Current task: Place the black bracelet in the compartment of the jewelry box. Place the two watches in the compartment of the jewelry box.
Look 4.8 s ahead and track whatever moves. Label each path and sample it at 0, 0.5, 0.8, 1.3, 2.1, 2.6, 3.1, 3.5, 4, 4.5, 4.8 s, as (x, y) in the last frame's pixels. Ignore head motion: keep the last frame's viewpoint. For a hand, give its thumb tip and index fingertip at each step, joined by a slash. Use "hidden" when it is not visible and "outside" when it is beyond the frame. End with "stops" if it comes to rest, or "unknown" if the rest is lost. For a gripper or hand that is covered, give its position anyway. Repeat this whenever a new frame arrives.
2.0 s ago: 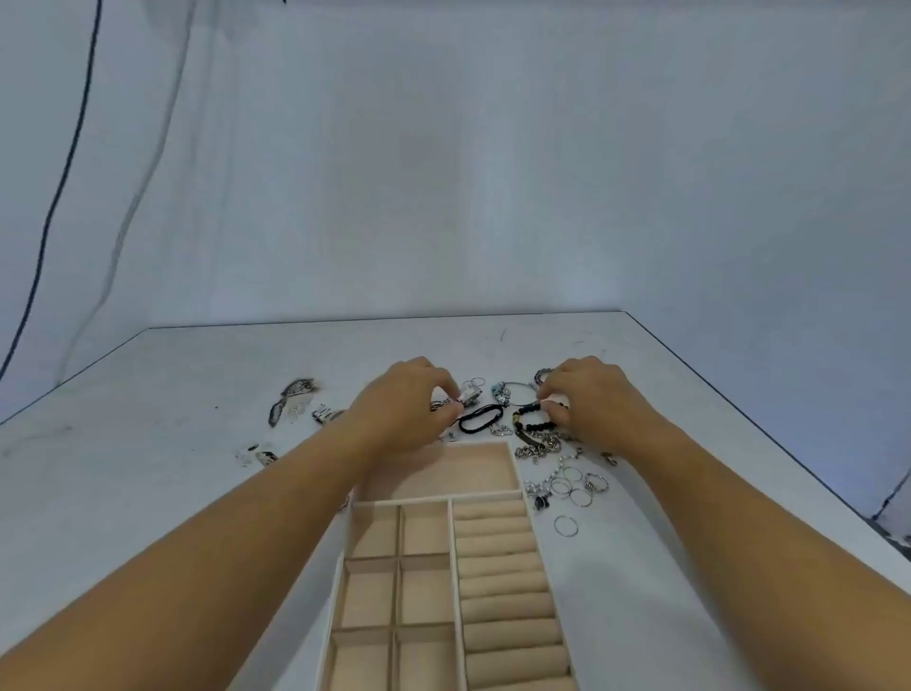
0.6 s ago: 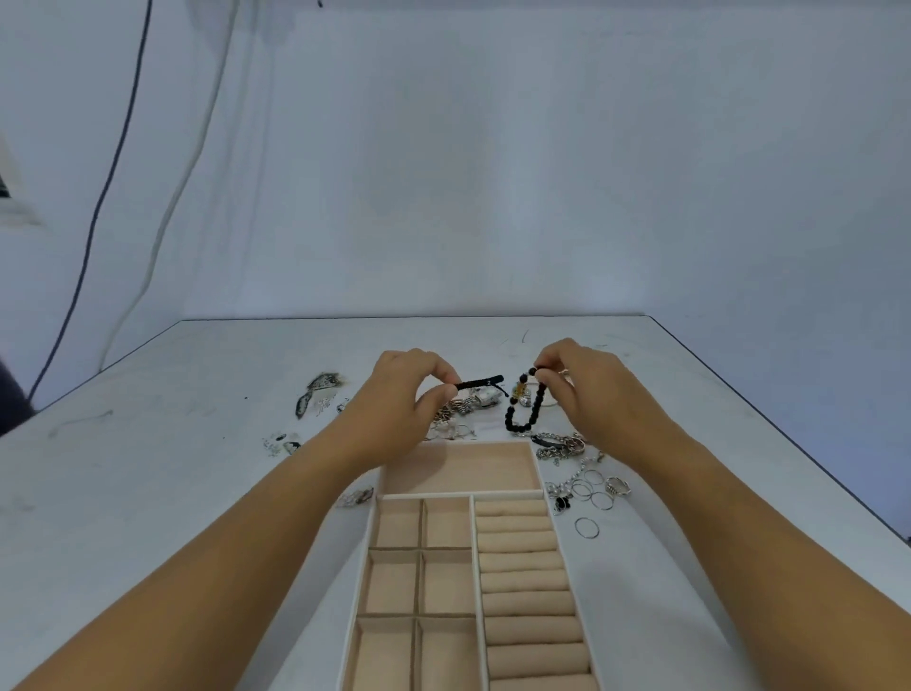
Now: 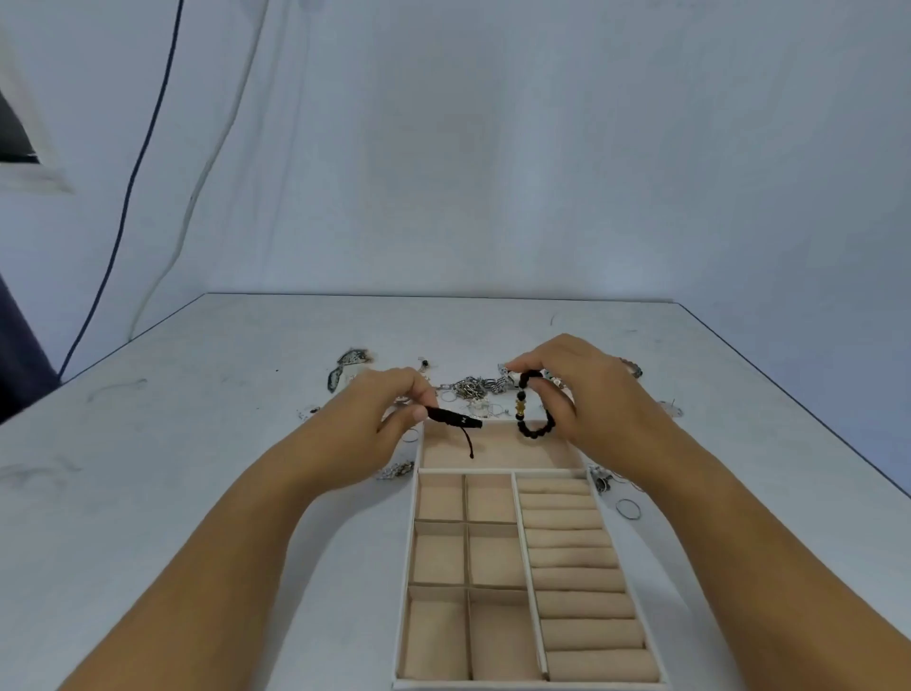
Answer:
black cord bracelet: (454, 419) (463, 450) (463, 455) (452, 452) stops
black beaded bracelet with gold charm: (535, 405) (525, 407) (511, 417) (491, 405) (453, 445) (458, 453) stops
small round silver watch: hidden hidden hidden hidden hidden hidden (338, 459) (333, 466) (359, 423) (333, 427) (351, 416)
large silver watch with dark dial: hidden hidden hidden hidden hidden hidden (395, 392) (395, 393) (382, 388) (401, 393) (417, 385)
left hand: (423, 404)/(440, 410) (444, 428)/(456, 438) (442, 438)/(454, 456) (419, 418)/(442, 416) (416, 433)/(427, 417) (417, 433)/(427, 416) (352, 385)/(357, 374) (372, 436)/(355, 432) (355, 427)/(348, 435) (347, 394)/(339, 377) (358, 384)/(352, 374)
right hand: (537, 377)/(510, 364) (535, 377)/(518, 364) (518, 381)/(501, 373) (503, 371)/(481, 360) (450, 411)/(433, 408) (454, 431)/(453, 428) (434, 386)/(425, 373) (396, 385)/(394, 371) (372, 389)/(389, 391) (380, 383)/(367, 355) (411, 362)/(404, 350)

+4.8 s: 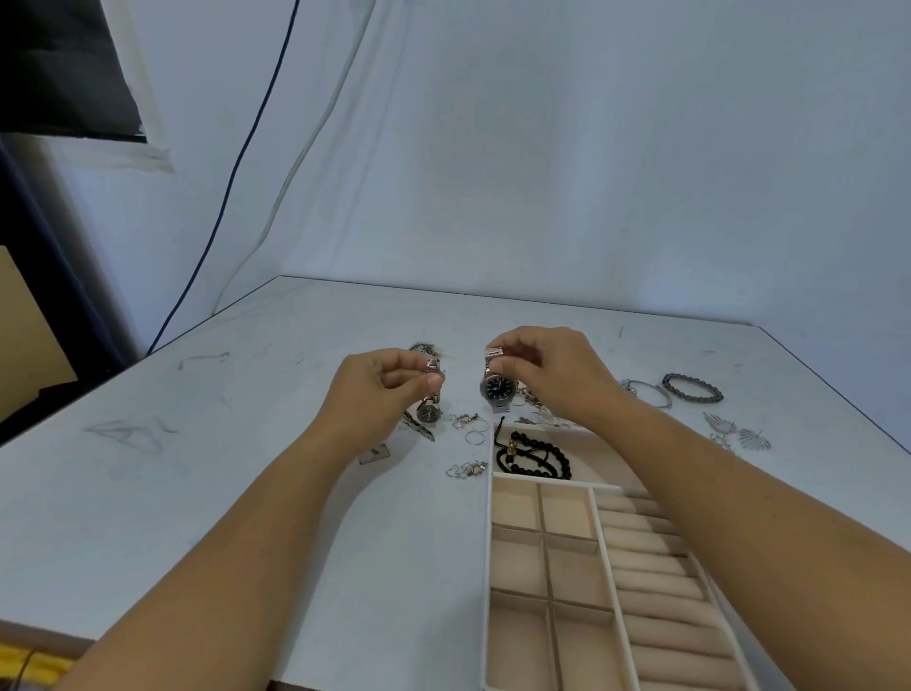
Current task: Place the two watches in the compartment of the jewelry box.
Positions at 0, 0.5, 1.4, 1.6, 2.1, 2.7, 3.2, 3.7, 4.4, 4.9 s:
small round silver watch: (428, 410) (567, 437) (579, 464) (571, 466) (547, 452) (516, 456) (524, 463) (518, 456) stops
large silver watch with dark dial: (498, 386) (632, 408) (646, 430) (643, 432) (634, 431) (602, 428) (585, 432) (564, 438) (555, 450) (554, 453)
left hand: (440, 379)/(434, 369) (576, 385)/(570, 387) (591, 414)/(590, 401) (584, 426)/(581, 416) (555, 404)/(554, 395) (535, 432)/(534, 425) (542, 452)/(541, 444) (508, 423)/(514, 410) (511, 424)/(517, 423) (525, 415)/(525, 408)
right hand: (492, 362)/(485, 350) (629, 377)/(623, 358) (642, 397)/(638, 382) (639, 400)/(635, 383) (633, 398)/(629, 382) (601, 396)/(596, 378) (583, 398)/(579, 381) (559, 396)/(557, 388) (545, 422)/(543, 411) (567, 430)/(565, 404)

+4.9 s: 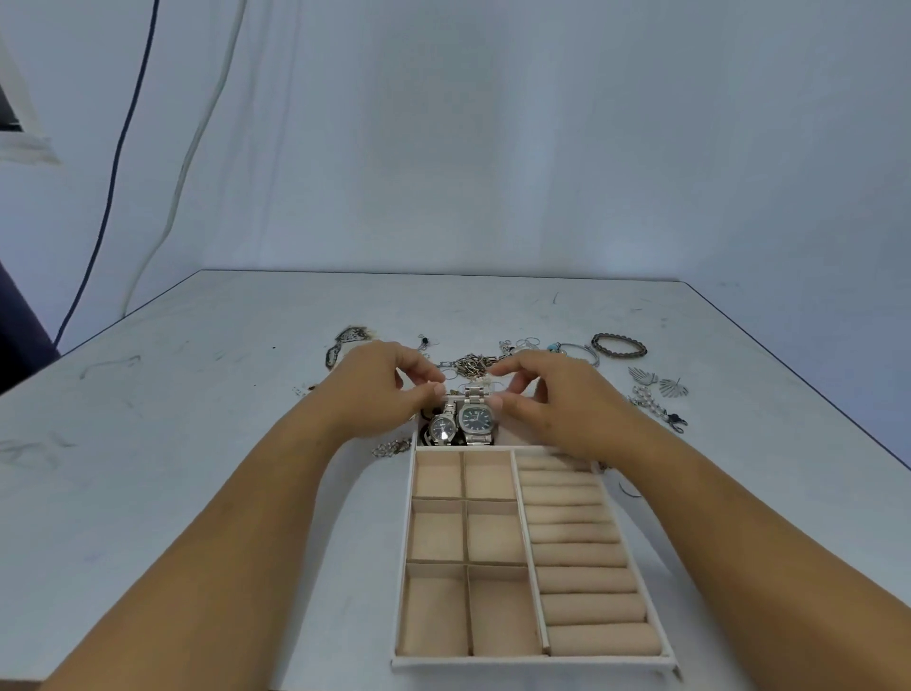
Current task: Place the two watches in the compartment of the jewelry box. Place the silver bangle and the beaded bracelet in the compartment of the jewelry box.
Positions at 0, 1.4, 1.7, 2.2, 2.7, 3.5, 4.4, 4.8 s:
silver bangle with turquoise bead: (574, 355) (577, 326) (530, 324) (497, 377) (518, 382) (540, 427) (526, 428) (526, 428)
brown beaded bracelet: (618, 345) (610, 322) (579, 328) (541, 396) (581, 377) (579, 368) (531, 421) (520, 428)
left hand: (447, 386)/(448, 380) (571, 322)/(568, 321) (515, 324)/(516, 323) (477, 381)/(471, 379) (501, 390)/(498, 389) (526, 414)/(536, 404) (460, 395)/(467, 370) (462, 392)/(465, 369)
right hand: (487, 397)/(487, 371) (620, 286)/(618, 290) (588, 291)/(581, 296) (540, 362)/(530, 361) (583, 342)/(575, 340) (581, 331)/(572, 331) (529, 391)/(522, 389) (512, 408)/(518, 403)

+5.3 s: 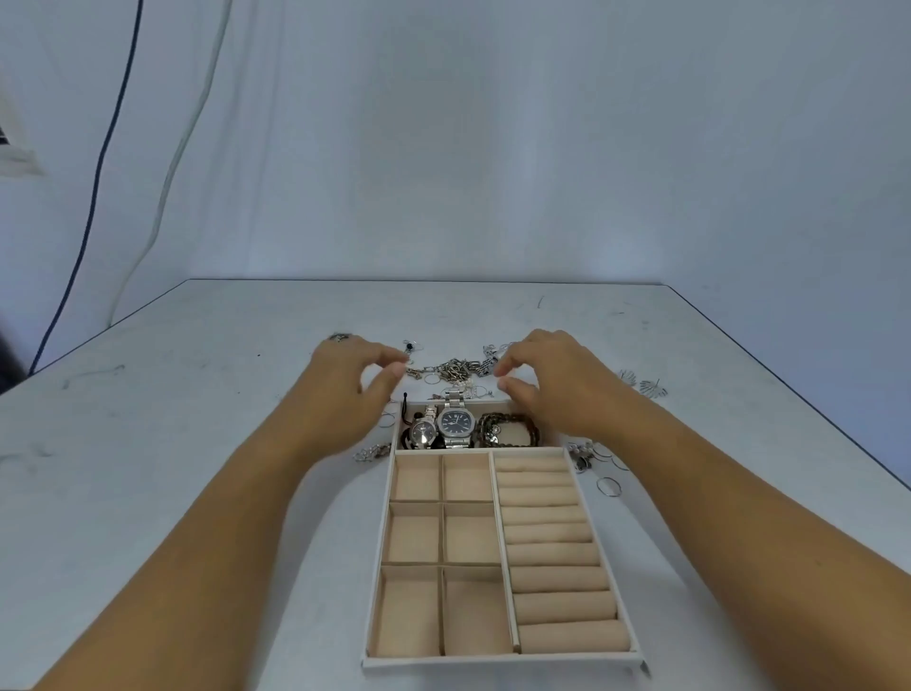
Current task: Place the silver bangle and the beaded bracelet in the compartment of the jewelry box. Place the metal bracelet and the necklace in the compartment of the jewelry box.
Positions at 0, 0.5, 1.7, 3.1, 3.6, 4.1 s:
square-faced metal link watch: (491, 360) (496, 360) (643, 331) (640, 360) (637, 354) (621, 330)
silver chain bracelet with black plate: (569, 408) (569, 408) (569, 408) (573, 393) (548, 377) (543, 314)
left hand: (400, 360)/(410, 351) (348, 333)/(361, 330) (564, 374)/(579, 368) (566, 359)/(572, 357) (545, 340)/(559, 339) (526, 267)/(540, 261)
right hand: (497, 376)/(492, 371) (493, 370)/(482, 346) (642, 341)/(622, 319) (635, 368)/(617, 343) (634, 365)/(615, 338) (617, 345)/(596, 318)

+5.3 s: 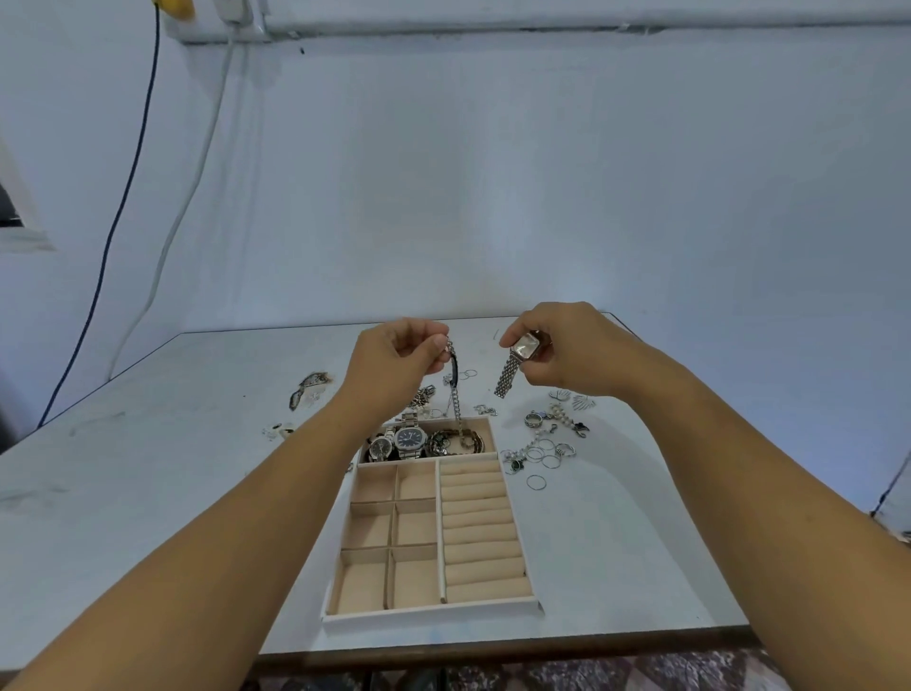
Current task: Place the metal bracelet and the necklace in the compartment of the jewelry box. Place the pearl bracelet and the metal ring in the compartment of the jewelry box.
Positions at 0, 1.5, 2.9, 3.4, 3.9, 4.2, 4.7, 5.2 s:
square-faced metal link watch: (524, 348) (453, 423) (469, 437) stops
silver chain bracelet with black plate: (454, 376) (442, 442) stops
thin hoop with pearls: hidden hidden hidden hidden (417, 380) (394, 385) (389, 383) (389, 428)
thin hoop with pearls: hidden hidden (438, 415) (438, 415) (438, 415) (427, 415) (422, 400) (423, 424)
left hand: (439, 341)/(446, 333) (395, 417)/(395, 404) (389, 388)/(396, 390) (431, 403)/(429, 401) (421, 370)/(415, 375) (394, 372)/(395, 378) (387, 372)/(388, 375) (383, 420)/(390, 423)
right hand: (524, 365)/(499, 343) (447, 428)/(429, 414) (451, 390)/(451, 388) (465, 391)/(461, 390) (460, 387)/(456, 385) (413, 409)/(426, 408) (415, 402)/(424, 397) (421, 415)/(420, 414)

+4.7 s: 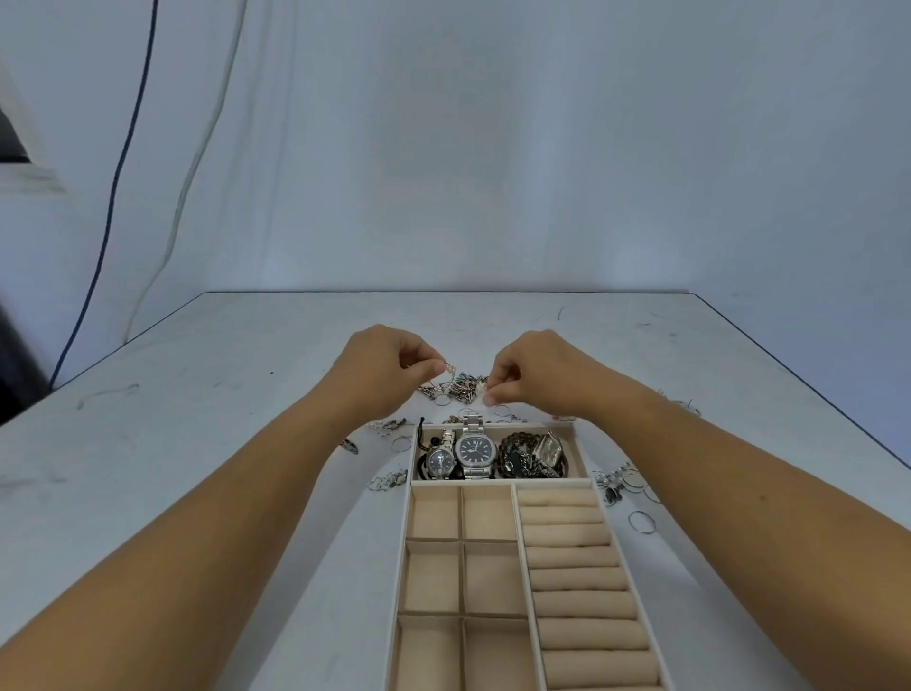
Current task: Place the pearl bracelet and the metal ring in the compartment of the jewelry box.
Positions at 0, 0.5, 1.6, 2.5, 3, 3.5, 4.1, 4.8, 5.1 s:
thin hoop with pearls: (446, 373) (452, 437) (432, 521) (432, 521) (432, 521) (432, 521) hidden hidden hidden
thin hoop with pearls: (485, 396) (498, 437) (453, 490) (427, 515) (429, 516) (429, 516) hidden hidden hidden
chunky silver ring: (624, 431) (624, 431) (624, 431) (624, 431) (624, 431) (623, 429) (716, 443) (721, 459) (635, 452)
thin decorated silver ring: (674, 478) (674, 478) (674, 478) (674, 478) (674, 478) (674, 478) (674, 478) (638, 436) (546, 458)
left hand: (446, 362)/(447, 365) (448, 431)/(458, 435) (393, 478)/(393, 441) (347, 472)/(357, 444) (483, 405)/(485, 375) (577, 396)/(577, 375) (671, 464)/(684, 454) (644, 432)/(639, 438) (551, 452)/(556, 471)
right hand: (479, 400)/(488, 394) (499, 428)/(497, 426) (451, 475)/(451, 472) (416, 512)/(429, 516) (579, 404)/(568, 398) (617, 427)/(612, 419) (713, 447)/(717, 433) (724, 467)/(725, 449) (632, 454)/(636, 443)

